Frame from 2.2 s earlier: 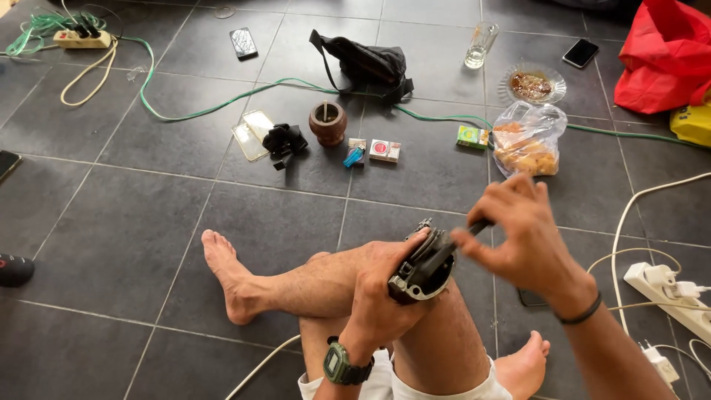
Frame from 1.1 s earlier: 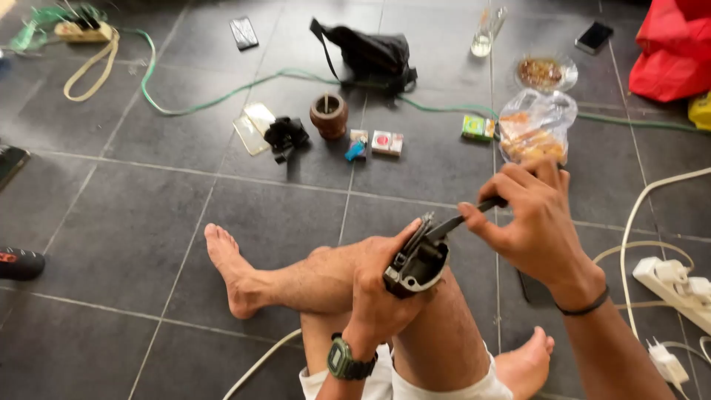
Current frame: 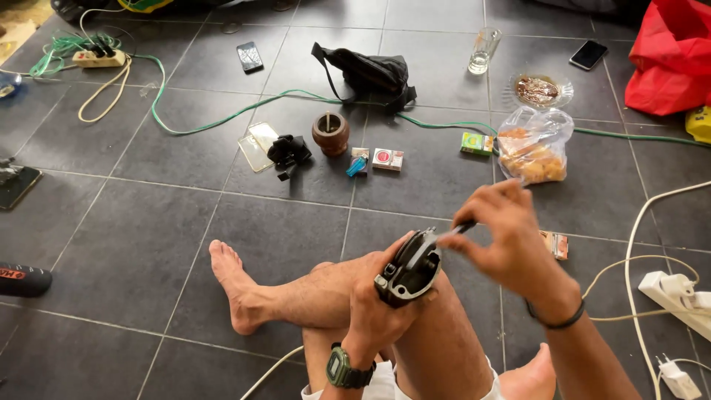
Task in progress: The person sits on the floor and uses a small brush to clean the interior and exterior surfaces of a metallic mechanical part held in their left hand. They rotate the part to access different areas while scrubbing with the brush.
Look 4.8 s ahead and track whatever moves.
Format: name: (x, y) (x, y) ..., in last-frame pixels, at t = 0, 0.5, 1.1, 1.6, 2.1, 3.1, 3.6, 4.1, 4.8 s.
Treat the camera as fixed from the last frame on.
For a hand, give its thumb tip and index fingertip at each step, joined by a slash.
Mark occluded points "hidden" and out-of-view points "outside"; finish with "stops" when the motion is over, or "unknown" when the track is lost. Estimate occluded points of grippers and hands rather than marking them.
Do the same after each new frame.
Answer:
small black brush: (458, 230) (446, 244) (444, 244) (458, 227) (463, 227) (469, 212) (471, 211) (450, 208) (447, 234)
right hand: (436, 251)/(455, 234) (426, 261)/(449, 242) (426, 265)/(447, 247) (436, 243)/(455, 231) (443, 241)/(463, 228) (448, 230)/(468, 215) (471, 164)/(503, 99) (446, 178)/(442, 176) (434, 216)/(434, 209)

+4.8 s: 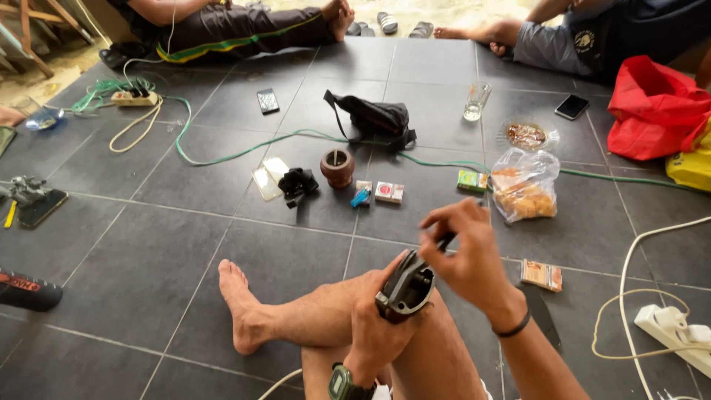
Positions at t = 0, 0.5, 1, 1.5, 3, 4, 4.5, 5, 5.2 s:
hollow metal housing part: (405, 289) (406, 286) (406, 288) (408, 330) (410, 384) (428, 351) (448, 385) (439, 354) (434, 328)
small black brush: (440, 246) (452, 231) (440, 243) (460, 268) (485, 343) (522, 291) (546, 286) (532, 283) (505, 274)
left hand: (430, 303)/(399, 252) (430, 304)/(402, 254) (431, 299)/(401, 250) (425, 329)/(393, 290) outside/(398, 336) (471, 383)/(420, 338) outside/(431, 359) (481, 382)/(426, 343) (471, 356)/(421, 316)
right hand: (428, 229)/(428, 223) (445, 219)/(449, 210) (428, 232)/(430, 225) (444, 246)/(449, 239) (476, 306)/(492, 303) (503, 264)/(514, 255) (521, 266)/(534, 254) (496, 268)/(507, 261) (478, 257)/(488, 252)

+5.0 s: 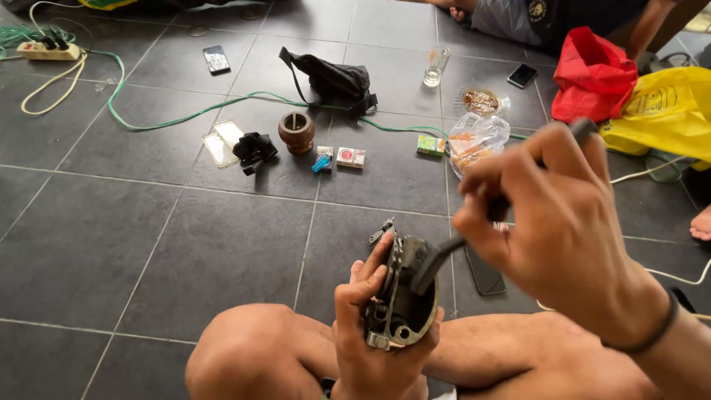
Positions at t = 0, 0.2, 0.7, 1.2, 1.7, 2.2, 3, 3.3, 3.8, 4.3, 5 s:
hollow metal housing part: (402, 294) (398, 272) (398, 244) (397, 245) (389, 236) (390, 248) stops
small black brush: (489, 219) (464, 215) (455, 211) (444, 208) (430, 211) (433, 222) (423, 222) (436, 208) (441, 201) (434, 208) (429, 220)
left hand: (441, 316)/(390, 285) (432, 295)/(385, 261) (423, 264)/(389, 228) (421, 262)/(389, 230) (413, 254)/(384, 226) (413, 263)/(386, 233) stops
right hand: (456, 208)/(466, 200) (439, 202)/(448, 196) (440, 196)/(448, 186) (425, 196)/(435, 192) (413, 199)/(426, 196) (416, 210)/(427, 204) (412, 210)/(420, 213) (415, 206)/(424, 203) (418, 202)/(427, 196) (419, 203)/(426, 200) (417, 208)/(426, 204)

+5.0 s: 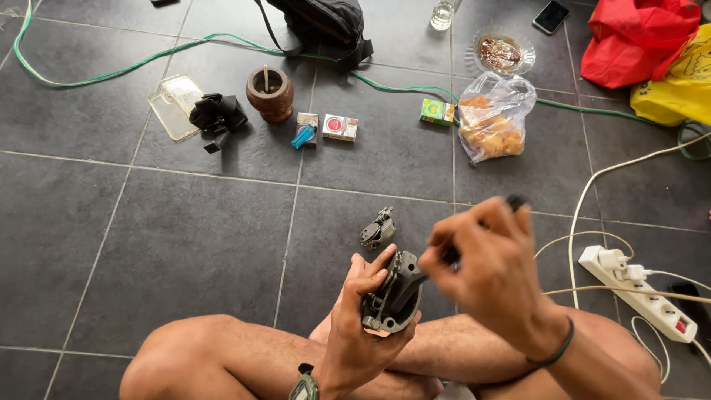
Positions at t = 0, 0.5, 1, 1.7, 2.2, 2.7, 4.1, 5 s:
hollow metal housing part: (392, 293) (392, 294) (388, 290) (390, 289) (386, 291) (391, 298) (399, 316) (382, 304)
small black brush: (448, 257) (454, 251) (446, 257) (444, 252) (460, 241) (465, 230) (456, 252) (459, 240)
left hand: (419, 315)/(388, 281) (418, 315)/(389, 281) (414, 309)/(382, 275) (417, 308)/(384, 270) (414, 310)/(380, 270) (420, 320)/(390, 282) (425, 338)/(395, 307) (412, 328)/(378, 283)
right hand: (431, 237)/(445, 234) (437, 233)/(448, 232) (429, 239)/(443, 242) (430, 233)/(440, 236) (448, 220)/(457, 217) (454, 218)/(461, 217) (443, 237)/(447, 230) (441, 236)/(448, 230)

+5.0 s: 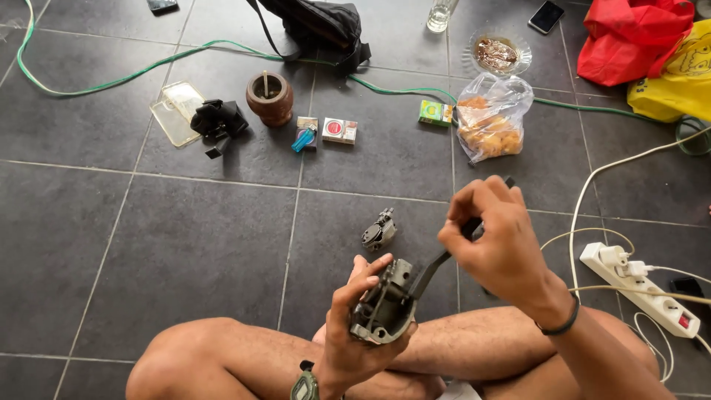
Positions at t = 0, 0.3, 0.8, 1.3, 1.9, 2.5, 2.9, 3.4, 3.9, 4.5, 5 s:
hollow metal housing part: (383, 303) (379, 306) (356, 272) (343, 263) (340, 261) (342, 262) (341, 266) (372, 286) (379, 287) (375, 286) (374, 282)
small black brush: (458, 239) (451, 253) (417, 253) (380, 286) (364, 294) (377, 292) (384, 279) (419, 242) (413, 245) (418, 261) (418, 253)
left hand: (413, 326)/(379, 283) (410, 324)/(380, 283) (332, 262)/(354, 254) (328, 265)/(334, 235) (329, 267)/(329, 233) (330, 267)/(338, 237) (329, 271)/(336, 239) (356, 284)/(367, 271) (365, 285)/(381, 258) (370, 291)/(389, 259) (370, 288)/(384, 250)
right hand: (440, 236)/(447, 229) (439, 238)/(449, 237) (423, 260)/(421, 250) (378, 293)/(391, 293) (375, 299)/(386, 300) (376, 299)/(385, 299) (386, 288)/(397, 292) (402, 255)/(405, 256) (393, 263)/(390, 270) (404, 271)/(420, 267) (403, 265)/(420, 259)

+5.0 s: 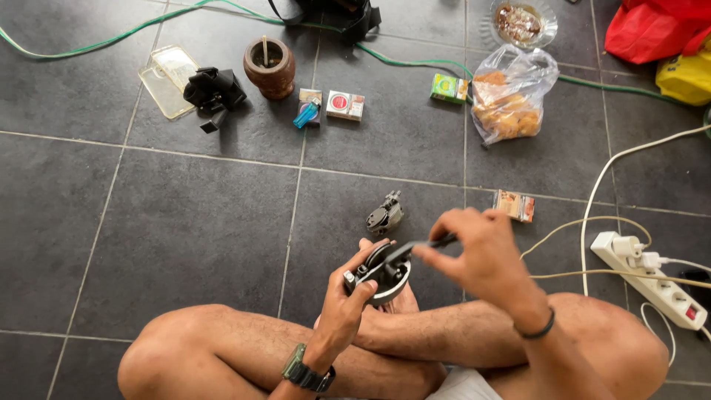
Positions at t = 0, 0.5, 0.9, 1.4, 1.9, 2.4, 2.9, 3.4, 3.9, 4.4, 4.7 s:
hollow metal housing part: (379, 276) (378, 278) (380, 277) (383, 279) (386, 281) (394, 287) (396, 289) stops
small black brush: (425, 244) (425, 245) (414, 259) (419, 258) (429, 253) (438, 253) (426, 268) (425, 267) (431, 261) stops
left hand: (374, 283)/(390, 242) (377, 284)/(392, 242) (379, 286)/(395, 244) (381, 289)/(398, 245) (384, 291)/(402, 248) (392, 294)/(406, 252) (392, 303)/(410, 253) (392, 298)/(414, 252) (392, 310)/(416, 257) stops
right hand: (409, 257)/(427, 251) (409, 258)/(425, 253) (408, 264)/(426, 259) (414, 263)/(431, 256) (420, 261)/(437, 255) (428, 259)/(448, 256) (415, 274)/(433, 267) (416, 273)/(433, 266) (421, 270)/(441, 264) (424, 269)/(444, 263) (424, 267)/(446, 261)

